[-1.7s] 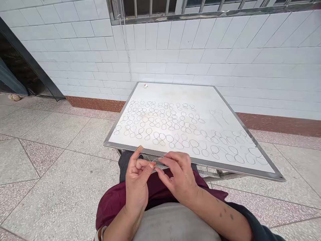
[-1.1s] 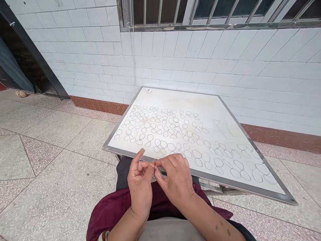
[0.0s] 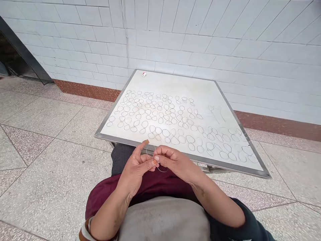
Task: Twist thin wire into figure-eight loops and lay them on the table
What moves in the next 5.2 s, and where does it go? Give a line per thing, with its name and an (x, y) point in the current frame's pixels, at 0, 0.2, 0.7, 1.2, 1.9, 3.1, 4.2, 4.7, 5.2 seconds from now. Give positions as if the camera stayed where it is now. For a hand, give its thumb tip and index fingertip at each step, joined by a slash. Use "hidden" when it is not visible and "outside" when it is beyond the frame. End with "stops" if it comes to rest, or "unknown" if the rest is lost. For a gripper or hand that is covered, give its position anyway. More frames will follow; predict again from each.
thin wire figure-eight loop: (155, 161) (157, 159) (158, 160) (159, 164) stops
left hand: (156, 158)/(149, 141) (158, 158)/(150, 141) (157, 159)/(152, 144) (160, 164)/(157, 150) (160, 168)/(157, 152) (156, 163)/(155, 153) (160, 167)/(156, 155) (159, 165)/(154, 150) (160, 166)/(154, 149)
right hand: (154, 156)/(156, 162) (155, 154)/(158, 159) (157, 155)/(158, 162) (158, 159)/(161, 166) (160, 162)/(161, 168) (160, 155)/(157, 163) (157, 157)/(150, 159) stops

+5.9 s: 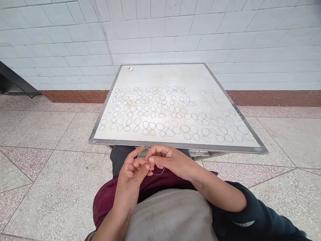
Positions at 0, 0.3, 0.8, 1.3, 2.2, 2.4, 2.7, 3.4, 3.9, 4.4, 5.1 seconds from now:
thin wire figure-eight loop: (150, 164) (149, 164) (150, 164) (150, 165) (150, 166) (150, 167) (150, 167) (145, 158) (153, 149) stops
left hand: (149, 164)/(143, 149) (149, 162)/(143, 148) (149, 161)/(146, 151) (150, 162)/(146, 150) (150, 162)/(145, 150) (149, 162)/(145, 149) (149, 163)/(144, 148) (143, 156)/(137, 144) (150, 150)/(144, 137) (153, 151)/(147, 140) (152, 146)/(147, 138)
right hand: (148, 158)/(148, 162) (147, 161)/(149, 163) (150, 165)/(152, 168) (149, 164)/(153, 164) (151, 169)/(147, 160) (152, 170)/(149, 165) (150, 173)/(149, 166) (154, 158)/(154, 161) (164, 143)/(161, 146) (163, 149)/(159, 151) (163, 147)/(157, 150)

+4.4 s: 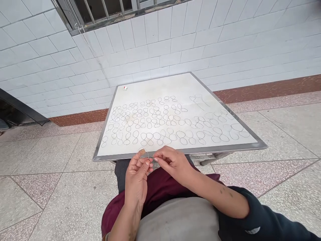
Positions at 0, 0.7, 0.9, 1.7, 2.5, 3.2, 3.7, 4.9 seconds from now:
thin wire figure-eight loop: (150, 161) (150, 159) (149, 160) (148, 162) (149, 161) (149, 162) (150, 166) (149, 168)

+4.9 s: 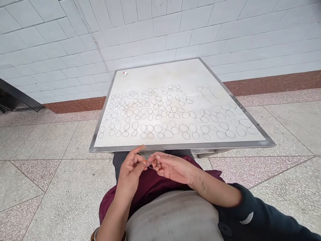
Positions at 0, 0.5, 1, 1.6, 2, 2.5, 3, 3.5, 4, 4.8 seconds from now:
thin wire figure-eight loop: (148, 163) (148, 164) (150, 167) (149, 166) (151, 164) (153, 156) (156, 153) (156, 151) (156, 152) (157, 155)
left hand: (145, 160)/(144, 147) (144, 162)/(142, 148) (146, 163)/(143, 149) (145, 161)/(143, 148) (148, 162)/(150, 141) (151, 154)/(151, 134) (154, 148)/(150, 136) (156, 149)/(152, 139) (156, 150)/(151, 140) (157, 153)/(154, 141)
right hand: (156, 156)/(151, 160) (156, 157)/(152, 161) (157, 158)/(158, 159) (157, 160)/(153, 160) (157, 160)/(154, 162) (160, 155)/(157, 157) (162, 147)/(161, 149) (164, 150)/(162, 152) (160, 151)/(159, 154) (159, 152)/(159, 156)

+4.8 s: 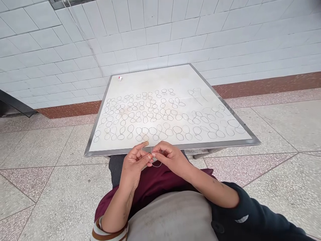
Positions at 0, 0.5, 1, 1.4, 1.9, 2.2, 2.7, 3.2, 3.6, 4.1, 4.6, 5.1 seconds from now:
thin wire figure-eight loop: (152, 156) (145, 156) (144, 155) (145, 155) (147, 154) (148, 156) (148, 158) (147, 154) (146, 154) (150, 158) (151, 159) (151, 162)
left hand: (152, 154)/(148, 143) (142, 149)/(136, 141) (143, 149)/(139, 142) (145, 151)/(143, 141) (146, 151)/(144, 140) (146, 154)/(147, 142) (146, 157)/(147, 144) (146, 156)/(146, 139) (142, 152)/(140, 136) (146, 157)/(144, 146) (149, 160)/(146, 149) (151, 163)/(146, 149)
right hand: (153, 153)/(154, 157) (147, 163)/(148, 157) (147, 161)/(145, 158) (149, 161)/(148, 160) (151, 159)/(149, 159) (151, 160)/(150, 161) (153, 161)/(151, 158) (154, 156)/(150, 154) (154, 154)/(152, 154) (155, 150)/(152, 149) (153, 155)/(154, 156) (152, 158)/(153, 161)

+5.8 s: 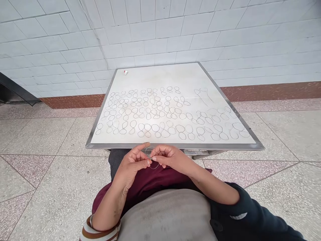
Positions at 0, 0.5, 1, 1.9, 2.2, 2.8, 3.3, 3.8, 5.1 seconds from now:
left hand: (152, 161)/(150, 145) (151, 158)/(146, 143) (150, 156)/(144, 141) (152, 158)/(148, 144) (153, 159)/(147, 141) (153, 159)/(149, 144) (151, 157)/(148, 144) (145, 152)/(138, 142) (144, 153)/(139, 143)
right hand: (153, 158)/(152, 159) (153, 155)/(155, 156) (154, 153)/(156, 154) (154, 156)/(148, 157) (154, 156)/(147, 158) (153, 157)/(153, 158) (152, 155)/(150, 150) (148, 159)/(148, 157) (150, 157)/(150, 156)

